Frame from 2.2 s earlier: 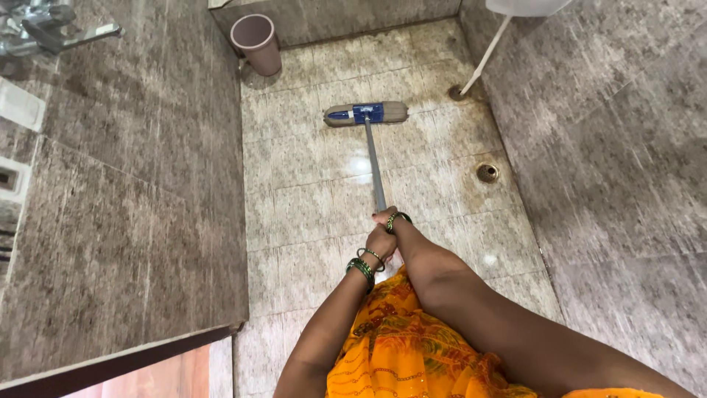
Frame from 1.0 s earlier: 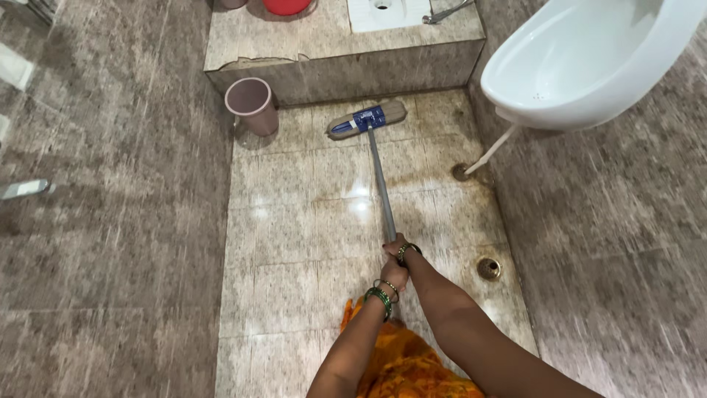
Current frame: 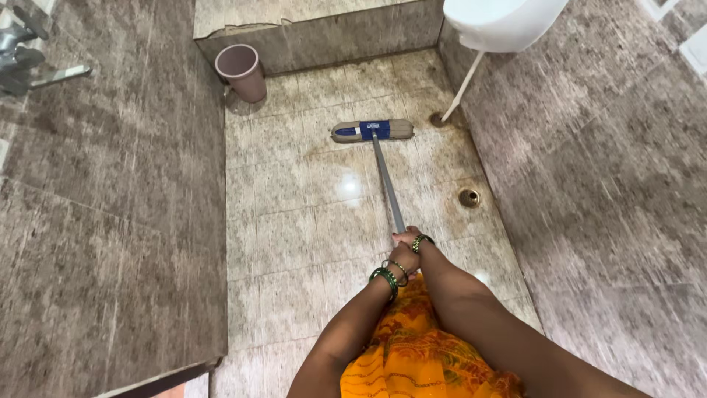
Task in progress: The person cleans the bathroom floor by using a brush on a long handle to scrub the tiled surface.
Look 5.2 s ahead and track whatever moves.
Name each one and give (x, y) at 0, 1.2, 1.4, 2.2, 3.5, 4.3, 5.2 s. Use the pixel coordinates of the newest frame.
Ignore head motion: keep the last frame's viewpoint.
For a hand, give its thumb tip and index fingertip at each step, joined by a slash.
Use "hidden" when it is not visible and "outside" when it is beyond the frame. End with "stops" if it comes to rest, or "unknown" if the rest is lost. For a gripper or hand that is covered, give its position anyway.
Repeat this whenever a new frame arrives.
long-handled floor brush with blue and grey head: (386, 177) (402, 80) (399, 108) (399, 150) (407, 99) (398, 177) (409, 133)
left hand: (419, 255)/(411, 251) (428, 148)/(414, 141) (422, 182)/(407, 175) (422, 228)/(414, 221) (431, 176)/(417, 167) (436, 256)/(422, 243) (439, 213)/(427, 211)
right hand: (386, 233)/(405, 225) (402, 138)/(416, 132) (396, 167)/(411, 163) (394, 207)/(408, 196) (406, 164)/(416, 154) (403, 251)/(413, 249) (411, 205)/(416, 210)

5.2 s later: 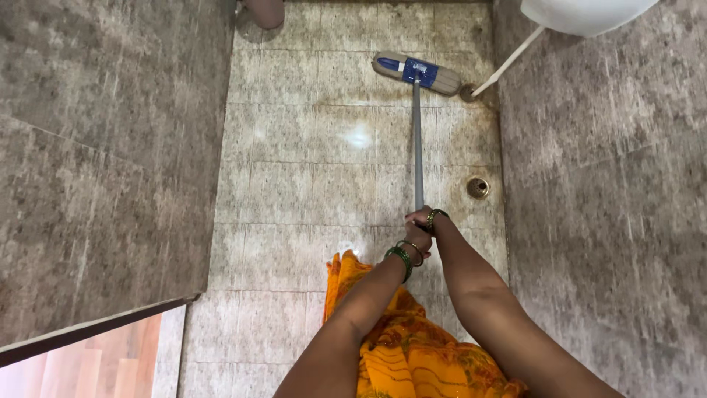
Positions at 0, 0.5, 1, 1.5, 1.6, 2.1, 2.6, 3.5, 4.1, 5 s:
long-handled floor brush with blue and grey head: (418, 135) (362, 237) (344, 263) (392, 194) (395, 183) (383, 213) (324, 301) (379, 227) (379, 234) (322, 318)
left hand: (428, 232)/(416, 225) (366, 333)/(363, 313) (344, 365)/(338, 340) (385, 294)/(372, 273) (389, 288)/(376, 267) (377, 321)/(363, 297) outside/(291, 388) (368, 327)/(368, 332) (360, 341)/(356, 334) outside
right hand: (400, 218)/(405, 222) (331, 321)/(340, 325) (313, 343)/(321, 354) (359, 267)/(366, 275) (365, 257)/(374, 264) (350, 289)/(354, 299) (278, 363)/(295, 362) (345, 291)/(369, 282) (339, 302)/(356, 295) (276, 391)/(288, 393)

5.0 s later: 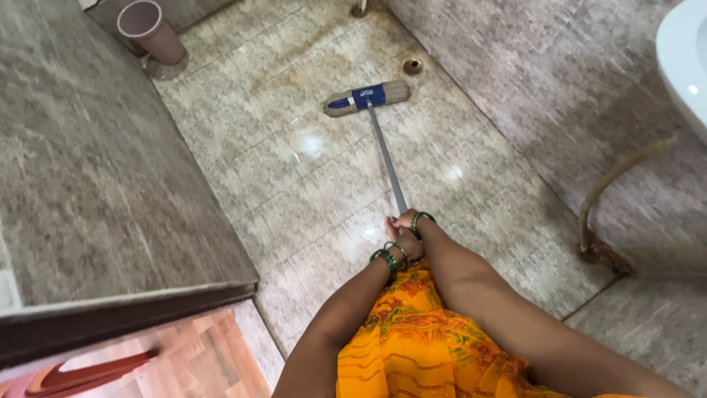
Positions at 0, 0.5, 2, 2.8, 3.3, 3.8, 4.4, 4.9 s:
long-handled floor brush with blue and grey head: (383, 149) (386, 74) (396, 159) (390, 88) (397, 74) (402, 143) (393, 157) (363, 91)
left hand: (418, 234)/(411, 231) (426, 151)/(419, 150) (427, 251)/(420, 247) (430, 159)/(427, 163) (437, 148)/(420, 156) (444, 210)/(433, 217) (447, 223)/(440, 229) (415, 148)/(407, 157)
right hand: (388, 224)/(398, 227) (392, 147)/(401, 150) (391, 232)/(403, 237) (397, 164)/(410, 165) (401, 149)/(406, 151) (413, 216)/(421, 219) (416, 228)/(420, 231) (390, 158)/(394, 160)

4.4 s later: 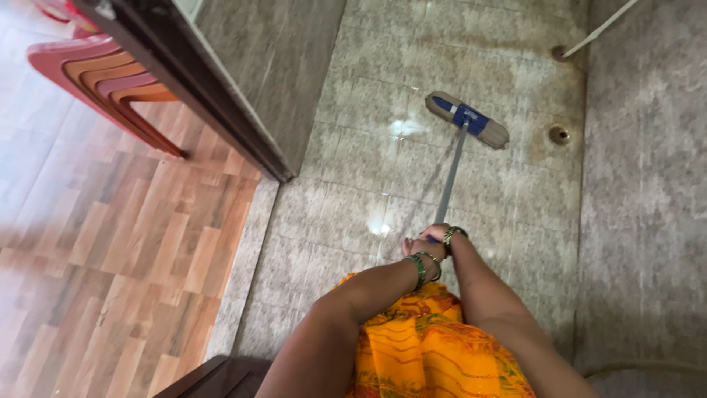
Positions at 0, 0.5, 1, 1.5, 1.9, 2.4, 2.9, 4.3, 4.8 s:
long-handled floor brush with blue and grey head: (454, 168) (483, 98) (484, 84) (478, 149) (478, 164) (475, 104) (473, 94) (432, 118) (432, 99)
left hand: (444, 253)/(434, 254) (478, 179)/(464, 180) (481, 162)/(464, 166) (482, 233)/(463, 234) (486, 237)/(468, 242) (492, 177)/(473, 185) (484, 170)/(466, 176) (467, 194)/(457, 203) (459, 180)/(448, 186)
right hand: (417, 235)/(418, 240) (451, 169)/(452, 173) (454, 156)/(455, 160) (459, 218)/(456, 224) (459, 235)/(458, 240) (462, 176)/(463, 180) (454, 168)/(455, 171) (437, 197)/(439, 198) (431, 179)/(435, 180)

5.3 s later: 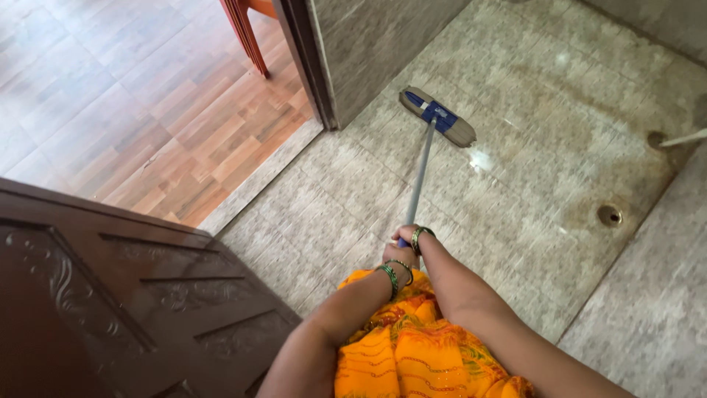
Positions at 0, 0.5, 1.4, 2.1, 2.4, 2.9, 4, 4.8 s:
long-handled floor brush with blue and grey head: (423, 165) (423, 174) (441, 110) (417, 176) (419, 172) (446, 116) (424, 171) (455, 120)
left hand: (411, 246)/(401, 249) (414, 250)/(400, 251) (426, 195)/(412, 190) (399, 267)/(384, 250) (400, 268)/(388, 250) (435, 198)/(424, 188) (401, 276)/(398, 261) (436, 218)/(424, 206)
right hand: (388, 235)/(391, 242) (390, 239)/(396, 247) (402, 173)/(408, 181) (380, 238)/(380, 249) (381, 235)/(381, 245) (418, 164)/(421, 180) (396, 241)/(414, 212) (426, 187)/(442, 164)

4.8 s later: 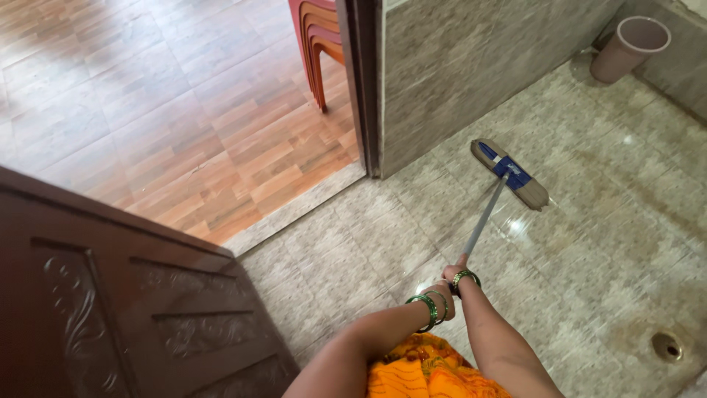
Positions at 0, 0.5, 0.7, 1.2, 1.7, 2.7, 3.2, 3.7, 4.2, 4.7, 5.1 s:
long-handled floor brush with blue and grey head: (488, 210) (514, 191) (505, 201) (459, 249) (464, 257) (510, 195) (454, 232) (459, 220) (510, 180) (497, 184) (448, 200)
left hand: (446, 313)/(437, 293) (478, 292)/(466, 257) (465, 306)/(457, 270) (410, 354)/(410, 328) (405, 359)/(410, 342) (451, 293)/(447, 265) (392, 318)/(396, 290) (381, 299)/(390, 280) (445, 250)/(448, 230) (413, 259)/(421, 236) (365, 263)/(373, 255)
right hand: (443, 273)/(467, 250) (472, 258)/(493, 231) (462, 271)/(482, 245) (408, 315)/(432, 290) (413, 321)/(437, 298) (454, 257)/(482, 236) (394, 280)/(428, 264) (392, 267)/(429, 258) (448, 222)/(482, 214) (421, 227)/(461, 220) (377, 232)/(419, 232)

